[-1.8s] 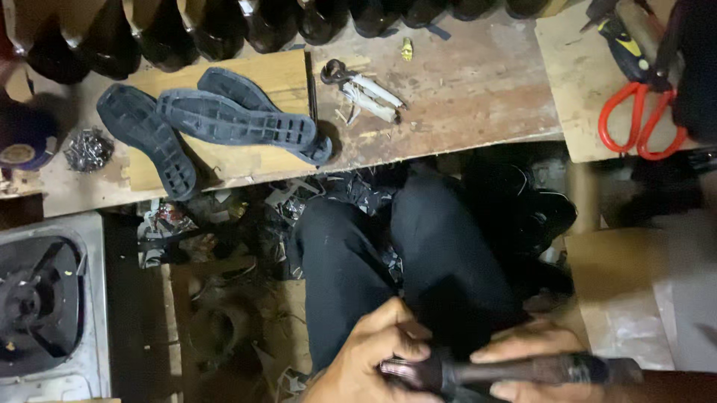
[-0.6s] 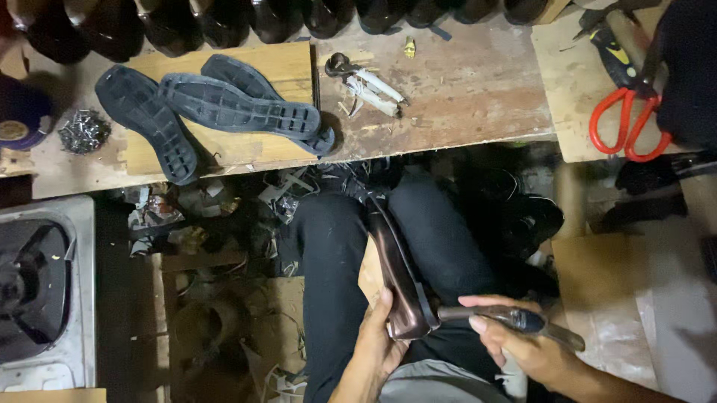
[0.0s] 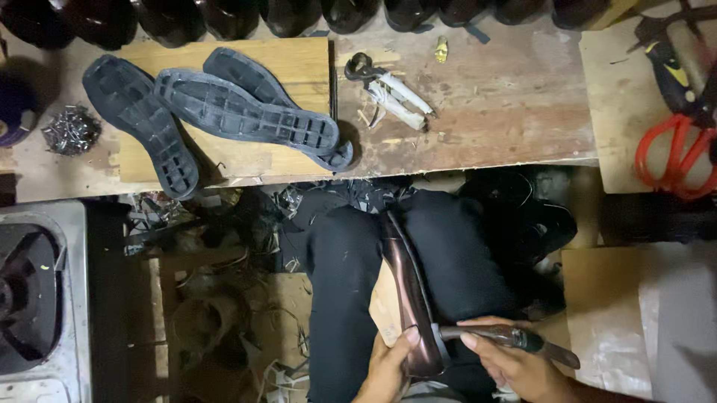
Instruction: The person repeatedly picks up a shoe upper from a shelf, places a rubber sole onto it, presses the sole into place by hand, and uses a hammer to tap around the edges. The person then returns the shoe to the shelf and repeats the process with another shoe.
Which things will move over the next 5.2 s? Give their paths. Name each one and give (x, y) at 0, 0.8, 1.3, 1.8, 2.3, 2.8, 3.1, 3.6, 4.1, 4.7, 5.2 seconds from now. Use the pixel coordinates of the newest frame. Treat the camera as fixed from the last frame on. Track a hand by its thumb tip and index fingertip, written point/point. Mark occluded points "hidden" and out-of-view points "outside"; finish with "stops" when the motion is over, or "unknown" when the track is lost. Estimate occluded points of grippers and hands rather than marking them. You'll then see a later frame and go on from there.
hammer with white wrapped handle: (521, 343) (488, 311) (488, 330) (463, 323) (475, 317) (628, 319) (472, 286) (511, 270) (525, 281) (489, 278) (576, 292)
glossy brown shoe on wooden last: (406, 302) (405, 302) (421, 319) (411, 256) (409, 262) (415, 265) (417, 257) (420, 263) (418, 259) (416, 258) (405, 253)
left hand: (411, 332)/(411, 308) (412, 331)/(410, 304) (415, 365)/(419, 329) (370, 279)/(353, 240) (368, 274)/(363, 250) (400, 267)/(411, 225) (399, 261)/(409, 218) (401, 263)/(412, 220) (402, 260)/(409, 221) (398, 284)/(414, 220) (377, 293)/(347, 247)
right hand: (471, 339)/(462, 329) (450, 305)/(439, 292) (471, 307)/(472, 288) (453, 351)/(467, 303) (458, 339)/(453, 313) (580, 363)/(590, 321) (460, 310)/(475, 307) (505, 302)/(509, 297) (509, 309)/(511, 292) (477, 299)/(494, 289) (538, 329)/(512, 310)

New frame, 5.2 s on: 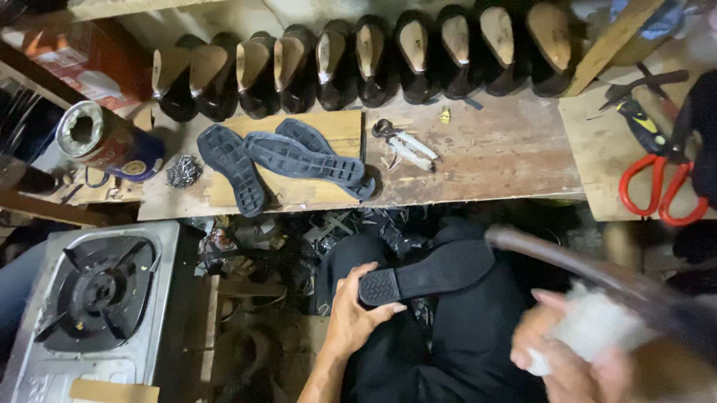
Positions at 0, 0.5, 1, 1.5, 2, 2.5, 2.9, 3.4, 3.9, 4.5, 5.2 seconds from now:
hammer with white wrapped handle: (594, 313) (475, 242) (527, 152) (535, 159) stops
glossy brown shoe on wooden last: (426, 275) (412, 269) (412, 299) (440, 317) (458, 329) (455, 321) (449, 305) (444, 314) (419, 279) outside outside
left hand: (400, 312)/(373, 267) (397, 295)/(372, 254) (385, 295)/(372, 279) (397, 340)/(378, 272) (405, 333)/(385, 271) (378, 313)/(383, 273) (391, 313)/(387, 280) (399, 332)/(398, 307) (382, 330)/(390, 280) outside outside
right hand: (551, 340)/(528, 326) (466, 272)/(480, 239) (518, 201)/(528, 169) (504, 315)/(495, 278) (527, 339)/(520, 293) (517, 309)/(510, 286) (532, 288)/(509, 273) (537, 273)/(512, 259) (461, 244)/(472, 193) (406, 132)/(413, 112) (417, 140)/(421, 128)

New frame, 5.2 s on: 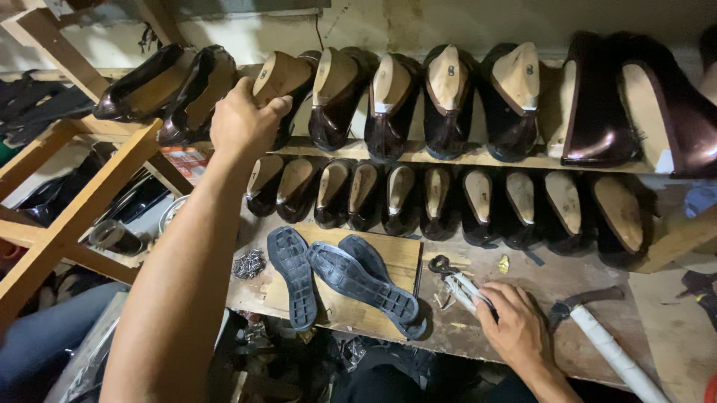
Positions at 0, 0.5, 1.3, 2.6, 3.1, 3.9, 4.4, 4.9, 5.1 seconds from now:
glossy brown shoe on wooden last: (197, 95) (208, 82) (162, 118) outside outside outside outside outside outside
black rubber sole: hidden hidden hidden hidden hidden (454, 351) outside outside outside
left hand: (291, 97)/(260, 87) (232, 62)/(206, 56) (143, 153)/(122, 139) outside outside outside outside outside outside
right hand: (476, 302)/(482, 289) (476, 303)/(480, 289) (477, 299)/(480, 289) outside outside/(421, 394) (482, 390)/(477, 346) outside outside outside

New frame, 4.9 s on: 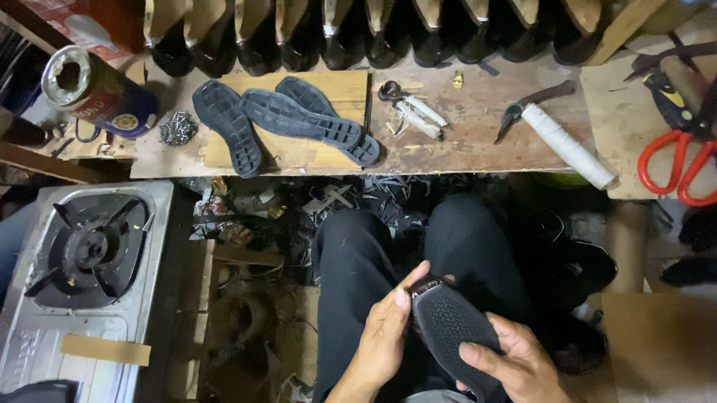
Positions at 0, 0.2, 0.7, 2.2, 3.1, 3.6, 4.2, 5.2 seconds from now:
glossy brown shoe on wooden last: (443, 325) (441, 324) (439, 332) (408, 357) (406, 359) (409, 362) (424, 281) (434, 272)
black rubber sole: (464, 345) (463, 345) (463, 357) (415, 383) (407, 377) (411, 378) (435, 308) (432, 307)
left hand: (400, 291)/(427, 267) (399, 297)/(426, 270) (417, 324)/(415, 279) (377, 343)/(380, 331) (372, 358)/(376, 340) (393, 358)/(392, 339) (403, 334)/(390, 309) (423, 268)/(411, 253)
right hand: (465, 350)/(450, 326) (463, 353)/(449, 328) (463, 359)/(450, 332) (421, 399)/(425, 387) (434, 377)/(440, 370) (432, 376)/(442, 378) (472, 300)/(472, 267) (447, 292)/(455, 273)

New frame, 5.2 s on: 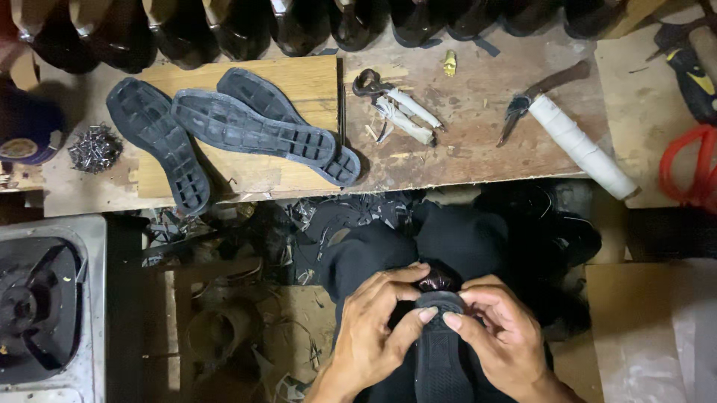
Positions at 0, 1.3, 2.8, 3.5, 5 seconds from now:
glossy brown shoe on wooden last: (439, 308) (445, 358) outside outside outside
black rubber sole: (440, 353) outside outside outside outside
left hand: (429, 315)/(414, 298) (449, 371)/(431, 343) outside outside outside/(448, 374)
right hand: (452, 322)/(460, 299) (462, 375)/(469, 353) outside outside outside

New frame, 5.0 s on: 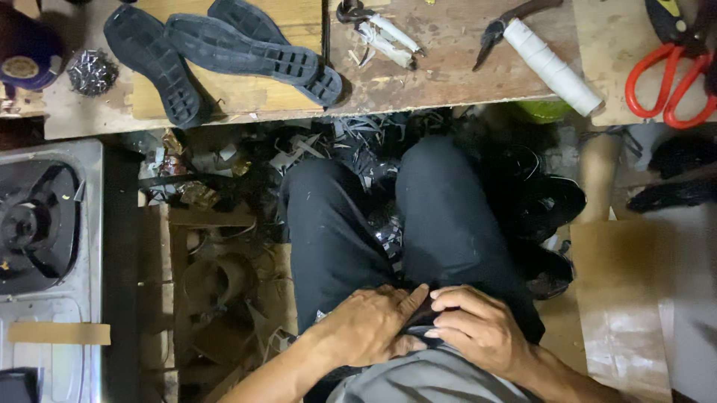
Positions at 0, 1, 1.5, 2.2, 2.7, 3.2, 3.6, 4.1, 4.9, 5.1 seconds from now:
glossy brown shoe on wooden last: (417, 313) (431, 330) (433, 339) (422, 325) (385, 244) (381, 226) (391, 224) (397, 230) (406, 237) (406, 235)
black rubber sole: (417, 330) (437, 345) (436, 356) (435, 337) (385, 264) (377, 246) (388, 243) (400, 248) (410, 259) (410, 258)
left hand: (426, 348)/(422, 279) (421, 361)/(426, 310) (413, 372)/(425, 319) (418, 359)/(422, 300) (350, 283)/(339, 248) (366, 262)/(362, 216) (384, 255)/(379, 220) (382, 259)/(380, 230) (385, 274)/(388, 243) (387, 274)/(388, 243)
right hand: (429, 334)/(436, 321) (451, 348)/(460, 332) (451, 351)/(455, 323) (457, 322)/(448, 295) (423, 255)/(419, 215) (399, 246)/(398, 225) (401, 246)/(410, 236) (408, 251)/(414, 227) (427, 261)/(450, 248) (428, 265)/(447, 243)

